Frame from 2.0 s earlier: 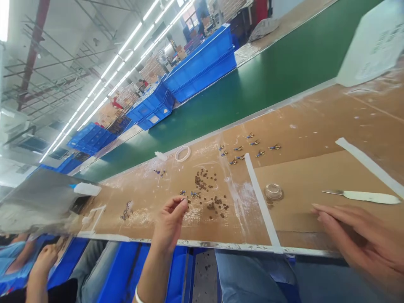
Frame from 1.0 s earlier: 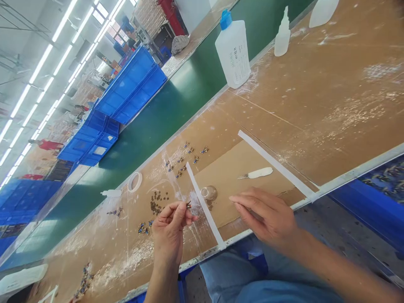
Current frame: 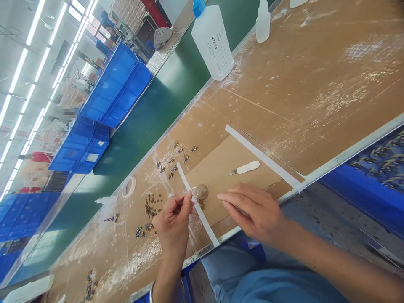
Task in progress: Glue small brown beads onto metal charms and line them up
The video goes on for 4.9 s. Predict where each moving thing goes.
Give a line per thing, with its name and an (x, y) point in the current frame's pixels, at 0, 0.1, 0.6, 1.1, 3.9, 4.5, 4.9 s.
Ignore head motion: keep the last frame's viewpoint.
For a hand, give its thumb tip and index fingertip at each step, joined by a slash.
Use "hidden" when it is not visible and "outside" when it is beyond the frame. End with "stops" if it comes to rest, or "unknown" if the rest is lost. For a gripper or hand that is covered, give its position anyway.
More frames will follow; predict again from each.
small metal charm: (192, 195) (192, 196) (156, 242) (164, 248) (167, 258) (183, 274) (181, 287)
left hand: (189, 194)/(189, 198) (190, 194)/(190, 197) (152, 240)/(154, 243) (161, 247)/(164, 250) (162, 255)/(167, 259) (182, 279)/(183, 281) (182, 292)/(178, 293)
right hand: (227, 201)/(219, 199) (227, 202)/(218, 198) (229, 202)/(220, 201) (224, 209)/(220, 203) (201, 259)/(193, 256) (191, 276)/(182, 278) (192, 281)/(180, 284)

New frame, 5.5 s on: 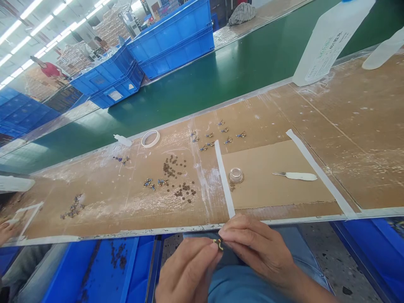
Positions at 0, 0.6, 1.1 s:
small metal charm: (218, 244) (214, 233) (213, 234)
left hand: (212, 256)/(218, 248) (212, 229)/(215, 236) (211, 235)/(209, 239)

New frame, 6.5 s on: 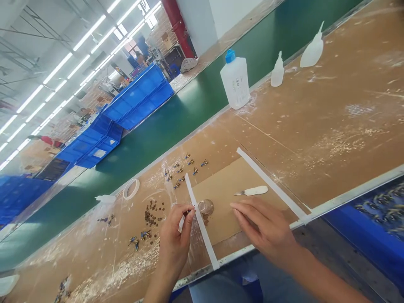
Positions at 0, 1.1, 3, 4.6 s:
small metal charm: (194, 209) (158, 259) (164, 197) hidden
left hand: (191, 211)/(195, 212) (155, 264)/(157, 260) (162, 198)/(163, 199) (130, 251)/(134, 241)
right hand: (240, 210)/(230, 207) (240, 217)/(235, 209) (236, 217)/(229, 212) unknown

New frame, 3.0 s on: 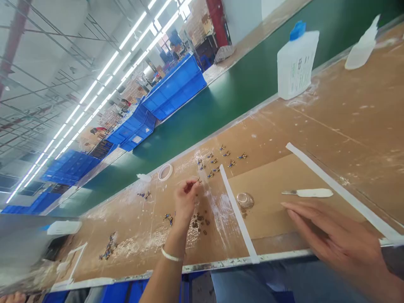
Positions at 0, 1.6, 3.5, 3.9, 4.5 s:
small metal charm: hidden (169, 219) (188, 227) (195, 226) (229, 199)
left hand: (199, 182)/(198, 183) (165, 223)/(168, 216) (185, 226)/(182, 227) (190, 220)/(187, 218) (230, 201)/(225, 199)

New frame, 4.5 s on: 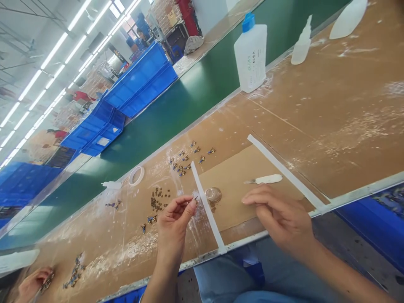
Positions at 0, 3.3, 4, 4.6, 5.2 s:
small metal charm: (196, 199) (184, 232) (199, 263) (184, 171) hidden
left hand: (196, 202)/(192, 199) (181, 234)/(182, 235) (197, 262)/(197, 264) (185, 174)/(185, 177) (172, 177)/(175, 179)
right hand: (261, 200)/(245, 206) (233, 233)/(220, 230) (207, 264)/(199, 268) (249, 200)/(241, 196) (252, 200)/(245, 193)

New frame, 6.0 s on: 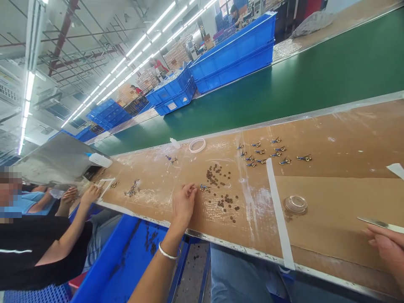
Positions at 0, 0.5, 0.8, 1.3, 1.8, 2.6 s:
small metal charm: (202, 188) (196, 192) (217, 193) (272, 194) (293, 191) (293, 190)
left hand: (195, 189)/(196, 186) (196, 187)/(195, 188) (220, 195)/(214, 192) (276, 197)/(270, 192) (293, 194)/(289, 193) (292, 194)/(289, 192)

